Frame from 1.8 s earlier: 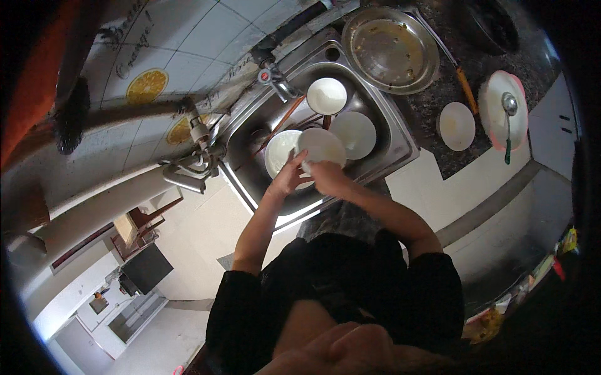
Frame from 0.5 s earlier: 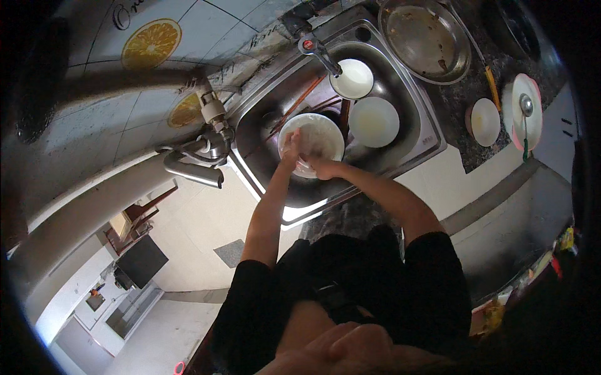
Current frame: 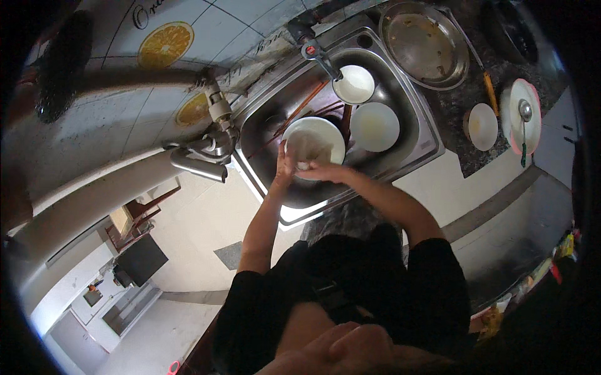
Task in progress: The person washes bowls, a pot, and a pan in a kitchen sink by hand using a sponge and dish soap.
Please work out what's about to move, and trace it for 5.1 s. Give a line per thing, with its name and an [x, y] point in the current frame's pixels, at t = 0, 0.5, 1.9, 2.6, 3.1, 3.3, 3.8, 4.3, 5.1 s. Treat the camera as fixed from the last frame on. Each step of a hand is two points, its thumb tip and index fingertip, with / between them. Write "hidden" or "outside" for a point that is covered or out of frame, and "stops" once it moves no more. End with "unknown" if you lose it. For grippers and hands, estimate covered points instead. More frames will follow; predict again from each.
white bowl with blue motif: [306, 152] [295, 153] [283, 148] [294, 142] [337, 95] [348, 84] stops
pale blue-white bowl: [375, 127] [375, 127] [375, 127] [375, 127] [375, 127] [373, 125] [366, 130] [302, 153] [306, 150]
whitish dishwashing cloth: [310, 157] [302, 150] [282, 163] [313, 174] [324, 168] [324, 168] [324, 168] [321, 171] [308, 158]
left hand: [299, 151]/[288, 136] [282, 155]/[275, 142] [292, 172]/[299, 172] [289, 152]/[278, 149] [322, 111]/[314, 105] [334, 102]/[325, 95] [349, 126]/[346, 128] [292, 154]/[274, 141] [280, 134]/[279, 133]
right hand: [300, 174]/[301, 167] [297, 156]/[295, 144] [275, 174]/[265, 165] [309, 149]/[301, 152] [361, 146]/[362, 143] [362, 147]/[363, 146] [366, 142]/[368, 139] [321, 160]/[326, 151] [316, 172]/[300, 161]

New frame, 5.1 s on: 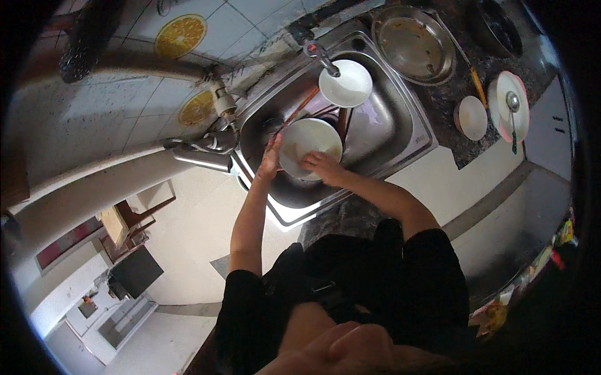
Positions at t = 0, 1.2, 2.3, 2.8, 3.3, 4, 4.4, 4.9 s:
pale blue-white bowl: [304, 150] [300, 154] [294, 148] [301, 156] [297, 140] [365, 126] [373, 124] [373, 124]
small white rice bowl: [471, 118] [471, 118] [471, 118] [471, 118] [471, 118] [471, 118] [464, 117] [296, 158]
whitish dishwashing cloth: [306, 159] [288, 158] [275, 163] [284, 148] [309, 177] [308, 155] [308, 155] [313, 151]
left hand: [278, 136]/[277, 136] [287, 170]/[281, 155] [287, 167]/[295, 164] [297, 177]/[301, 177] [283, 153]/[277, 147] [353, 139]/[345, 133] [363, 140]/[360, 143] [285, 155]/[286, 146]
right hand: [314, 173]/[298, 162] [288, 171]/[277, 163] [284, 184]/[277, 175] [299, 140]/[290, 146] [307, 165]/[305, 153] [452, 131]/[460, 115] [458, 133]/[456, 124] [314, 168]/[309, 163]

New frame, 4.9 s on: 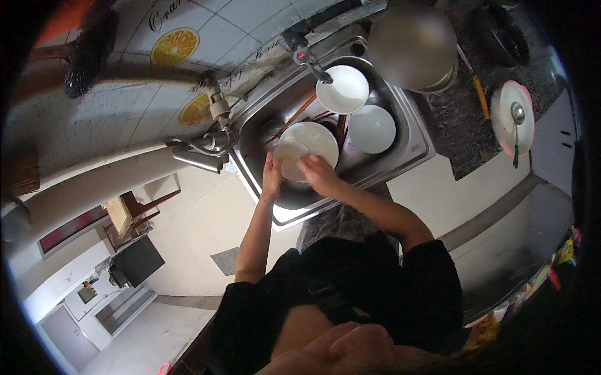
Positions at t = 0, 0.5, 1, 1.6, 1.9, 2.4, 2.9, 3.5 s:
small white rice bowl: [291, 160] [296, 153] [301, 159] [296, 159] [290, 145] [276, 149] [289, 154] [293, 153]
whitish dishwashing cloth: [310, 154] [315, 151] [310, 155] [298, 156] [304, 158] [312, 161] [274, 164] [308, 167]
left hand: [281, 157]/[283, 148] [303, 147]/[295, 139] [298, 138]/[297, 138] [293, 149]/[294, 142] [293, 143]/[285, 135] [265, 151]/[260, 145] [296, 160]/[300, 158] [295, 159]/[299, 161]
right hand: [309, 171]/[305, 166] [311, 154]/[317, 150] [310, 170]/[303, 159] [305, 161]/[293, 159] [287, 170]/[284, 156] [310, 164]/[309, 157] [279, 175]/[275, 169] [309, 145]/[298, 146]

